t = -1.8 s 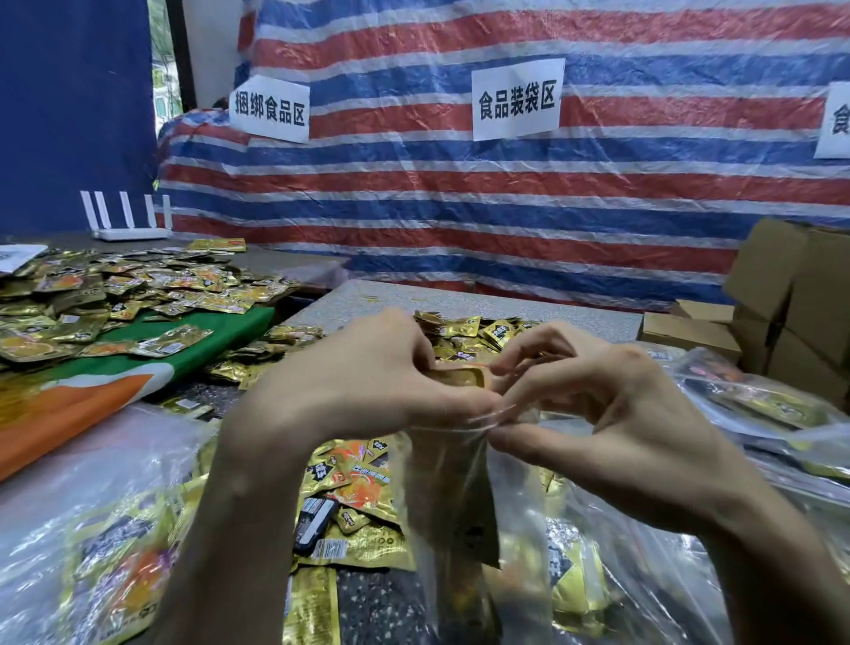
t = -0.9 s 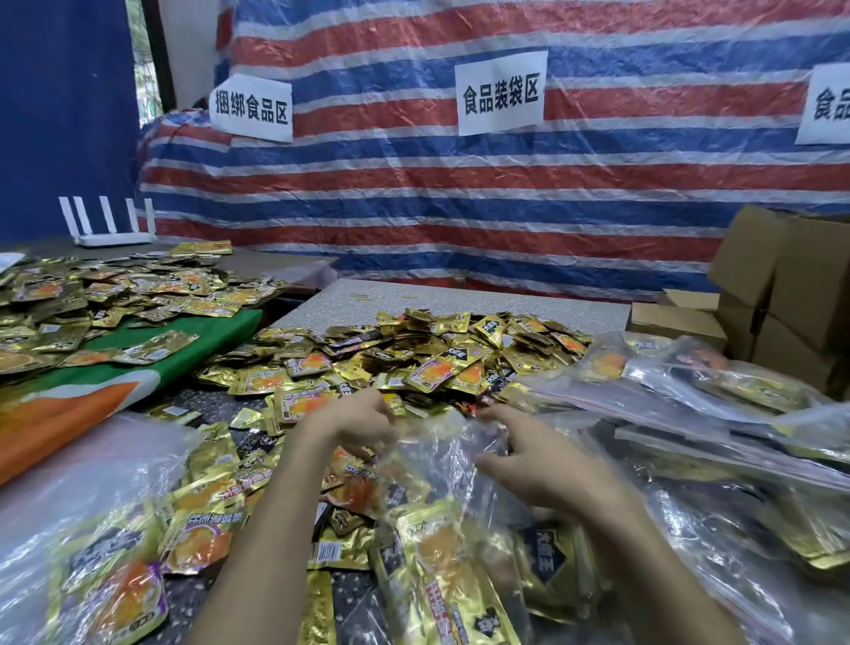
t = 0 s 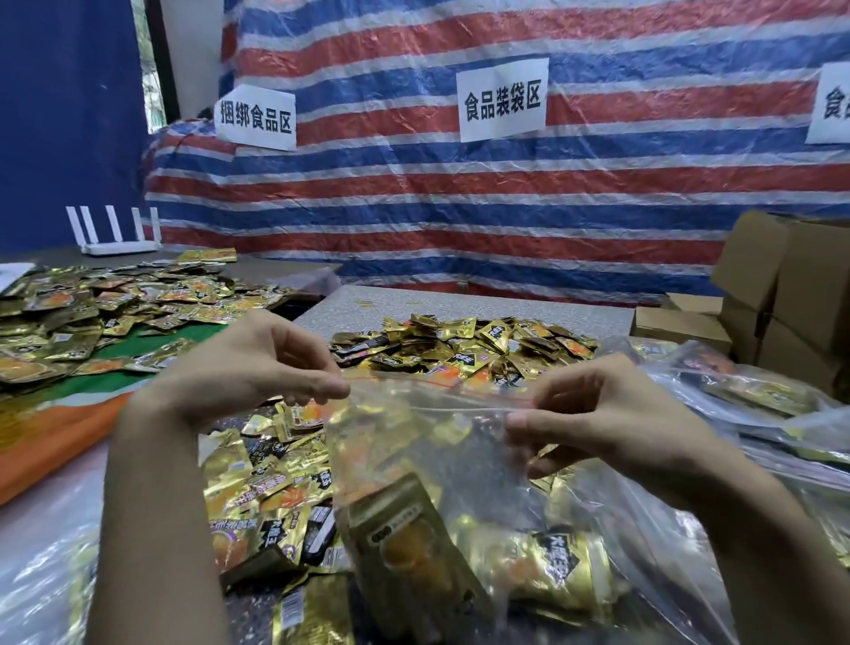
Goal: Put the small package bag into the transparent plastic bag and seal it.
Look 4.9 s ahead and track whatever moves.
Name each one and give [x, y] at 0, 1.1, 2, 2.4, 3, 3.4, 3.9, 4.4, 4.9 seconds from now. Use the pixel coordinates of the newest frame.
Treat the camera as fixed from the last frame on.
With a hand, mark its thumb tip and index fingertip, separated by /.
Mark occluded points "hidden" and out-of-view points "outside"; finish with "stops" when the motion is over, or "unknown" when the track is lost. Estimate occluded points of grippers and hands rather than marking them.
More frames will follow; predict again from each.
transparent zip bag: [428, 499] [385, 503] [367, 532] [365, 536] [375, 539] [394, 528] [435, 521] [444, 505] [550, 528]
gold snack packet: [412, 559] [386, 568] [358, 573] [357, 574] [375, 585] [389, 589] [411, 580] [418, 573] [519, 557]
left hand: [347, 394]/[342, 395] [303, 403]/[294, 401] [385, 433]/[381, 431] [384, 436]/[389, 428] [428, 424]/[394, 449] [371, 383]/[367, 411] [356, 381]/[355, 392] [323, 359]/[329, 354] [530, 358]/[529, 383]
right hand: [514, 431]/[513, 440] [491, 425]/[496, 421] [385, 436]/[378, 434] [383, 428]/[383, 431] [413, 428]/[419, 439] [465, 419]/[469, 433] [547, 436]/[548, 448] [580, 455]/[586, 466] [673, 535]/[672, 544]

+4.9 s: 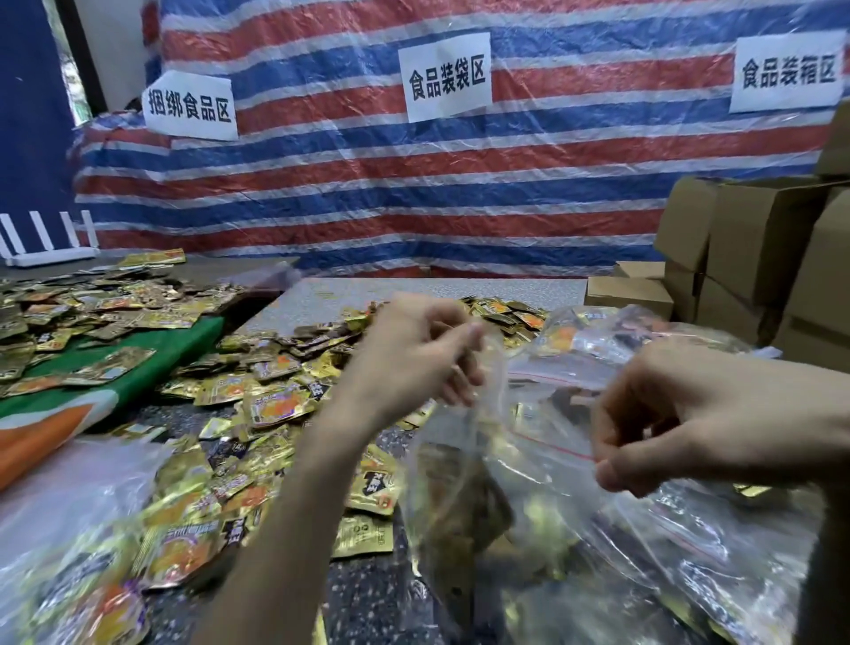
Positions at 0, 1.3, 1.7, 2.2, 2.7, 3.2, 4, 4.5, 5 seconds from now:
transparent zip bag: [471, 485] [495, 537] stops
gold snack packet: [458, 519] [483, 545] stops
transparent zip bag: hidden [56, 546] [16, 577] [300, 570] [358, 556] [320, 480] [398, 411] [395, 391] [387, 407]
black snack packet: hidden hidden hidden hidden hidden hidden hidden [269, 407] [276, 358]
left hand: [471, 331]/[472, 355] [73, 557]/[75, 556] [73, 438]/[55, 501] [247, 579]/[255, 544] [303, 524]/[277, 522] [236, 407]/[260, 440] [299, 429]/[301, 427] [293, 404]/[290, 401] [229, 314]/[225, 307]
right hand: [590, 479]/[596, 488] [404, 422]/[374, 323] [402, 434]/[367, 359] [375, 481]/[338, 383] [384, 513]/[393, 503] [427, 431]/[384, 323] [450, 344]/[450, 365] [435, 381]/[442, 397] [424, 397]/[425, 412]

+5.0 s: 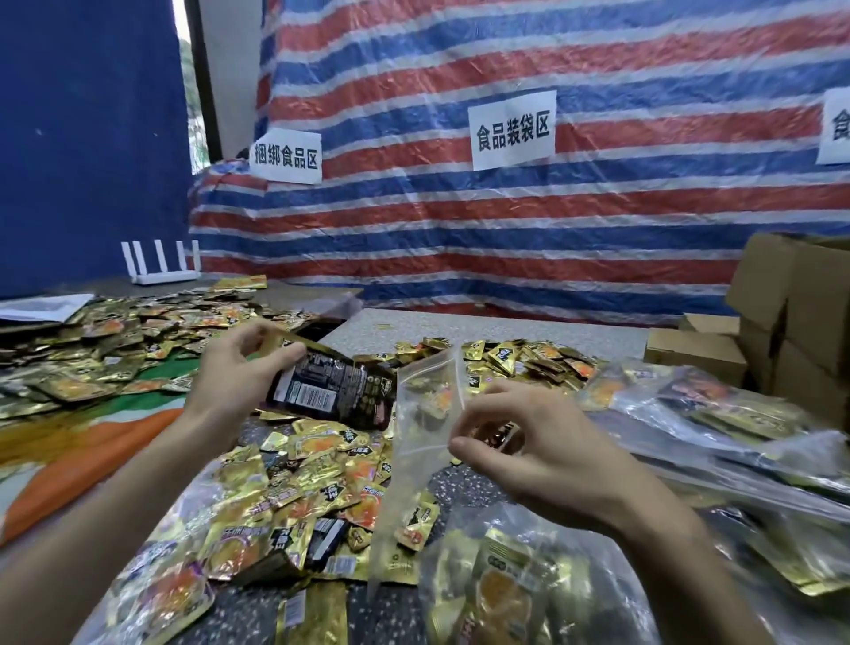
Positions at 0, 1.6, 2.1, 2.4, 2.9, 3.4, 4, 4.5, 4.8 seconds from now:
transparent zip bag: [418, 446] [433, 472] [440, 457] [449, 461] [444, 471] [421, 491] [419, 506] [399, 522] [367, 512]
black snack packet: [332, 388] [428, 525] [433, 517] [440, 520] [433, 545] [421, 556] [420, 565] [382, 560] [329, 574]
gold snack packet: hidden hidden hidden hidden [396, 336] [385, 341] [420, 485] [414, 522] [387, 542]
left hand: [298, 347]/[296, 342] [371, 382]/[370, 378] unknown
right hand: [450, 441]/[453, 455] [469, 400]/[465, 409] [475, 415]/[478, 434] [480, 415]/[484, 432] [470, 422]/[474, 437] [445, 434]/[449, 448] [432, 420]/[444, 431] [419, 464]/[436, 449] [442, 445]/[447, 439]

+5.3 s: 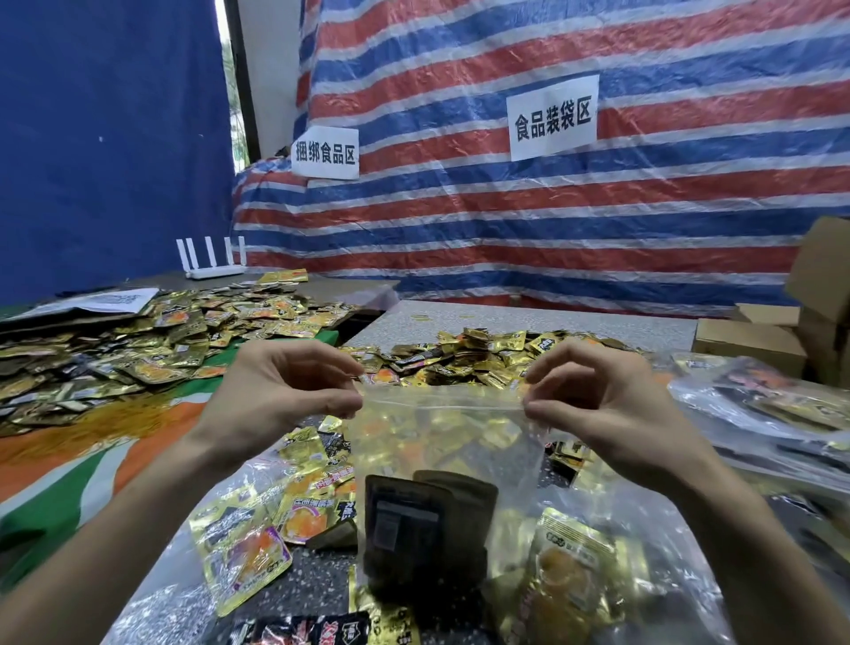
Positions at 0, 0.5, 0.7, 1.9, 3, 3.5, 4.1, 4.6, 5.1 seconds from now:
transparent zip bag: [441, 485] [421, 507] [403, 519] [385, 553] [467, 505] [569, 393] outside outside outside
black snack packet: [402, 535] [403, 552] [393, 555] [367, 588] [411, 526] [554, 406] hidden hidden hidden
gold snack packet: [465, 519] [452, 518] [447, 534] [445, 576] [470, 545] [556, 384] hidden hidden hidden
left hand: [358, 406]/[363, 374] [394, 430]/[372, 399] [387, 427]/[364, 406] [342, 422]/[346, 434] [413, 379]/[421, 390] [569, 289]/[570, 293] [658, 374]/[655, 341] [534, 424]/[536, 397] [282, 492]/[263, 485]
right hand: [527, 414]/[529, 387] [439, 423]/[438, 368] [375, 423]/[379, 415] [449, 437]/[457, 436] [576, 482]/[603, 504] [588, 397]/[566, 376] outside [597, 383]/[593, 363] [447, 394]/[440, 385]

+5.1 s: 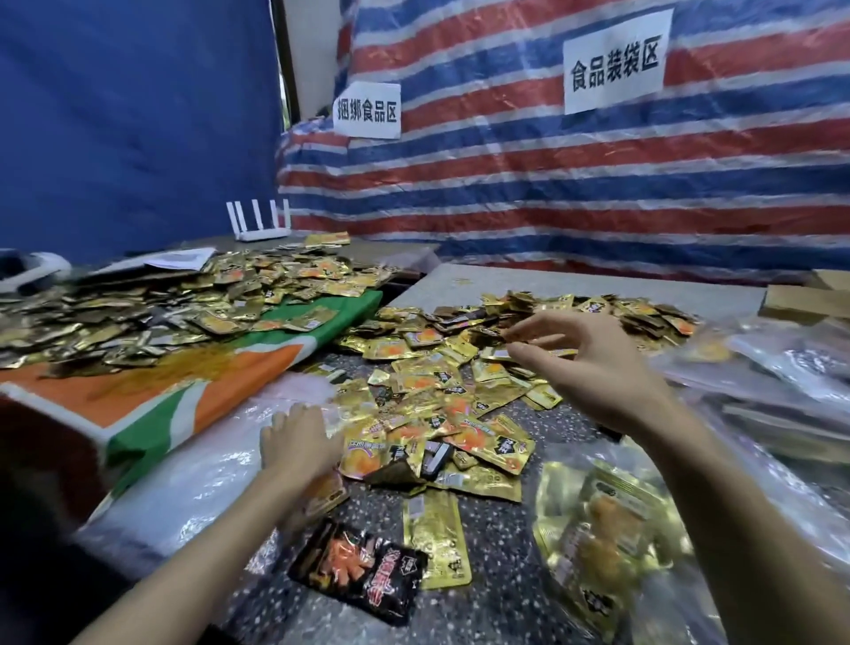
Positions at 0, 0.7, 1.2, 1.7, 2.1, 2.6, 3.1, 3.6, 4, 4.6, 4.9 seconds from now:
transparent zip bag: [303, 426] [467, 371] [496, 421] [492, 415] [489, 418] [574, 410] [590, 391] [593, 432] [579, 419] [580, 424] [565, 429]
gold snack packet: hidden hidden hidden hidden hidden hidden hidden [494, 318] [479, 279] [521, 319] [531, 360]
left hand: [340, 434]/[322, 427] [484, 403]/[492, 391] [524, 457]/[523, 451] [432, 376]/[448, 400] [460, 355]/[483, 370] [512, 353]/[504, 350] [513, 373]/[507, 344] [463, 321]/[469, 343] [456, 314]/[458, 296] [515, 329]/[516, 286] [523, 358]/[540, 319]
right hand: [505, 344]/[498, 336] [514, 349]/[516, 395] [528, 403]/[536, 417] [559, 397]/[584, 398] [546, 405]/[532, 404] [574, 364]/[587, 386] [602, 351]/[617, 368] [592, 365]/[602, 382] [573, 396]/[591, 400] [608, 378]/[606, 378] [578, 391]/[579, 388]

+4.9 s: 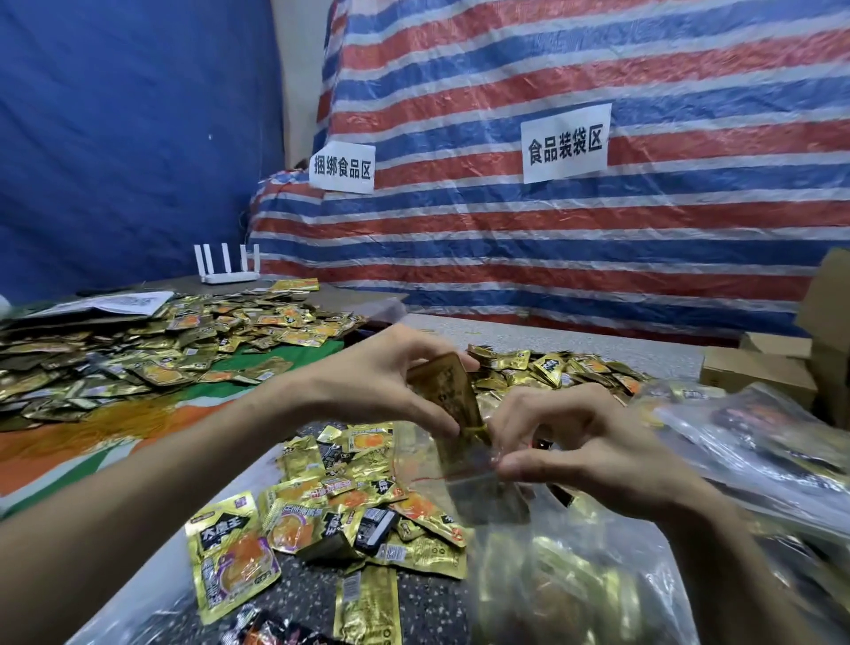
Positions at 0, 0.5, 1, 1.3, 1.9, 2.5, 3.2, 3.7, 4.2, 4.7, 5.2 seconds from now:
transparent zip bag: [485, 512] [484, 502] [457, 491] [487, 502] [515, 490] [526, 476] [486, 485] [447, 518] [438, 521] [413, 515] [394, 512]
gold snack packet: [462, 432] [449, 432] [458, 555] [482, 550] [509, 524] [510, 511] [480, 521] [459, 567] [445, 581] [420, 576] [382, 557]
gold snack packet: hidden hidden hidden hidden hidden [483, 395] [473, 336] [441, 446] [419, 574] [393, 585] [370, 583]
left hand: [454, 429]/[472, 390] [437, 430]/[446, 400] [431, 362]/[440, 370] [453, 420]/[456, 419] [518, 399]/[485, 399] [472, 394]/[473, 393] [453, 328]/[451, 310] [446, 436]/[458, 424] [380, 448]/[371, 451] [315, 430]/[342, 427] [312, 427]/[303, 424]
right hand: [498, 471]/[500, 468] [490, 432]/[495, 434] [524, 398]/[516, 396] [532, 426]/[526, 430] [556, 442]/[567, 451] [549, 432]/[559, 438] [491, 429]/[507, 433] [473, 441]/[478, 438] [505, 442]/[499, 436] [504, 427]/[489, 388] [491, 425]/[479, 377]

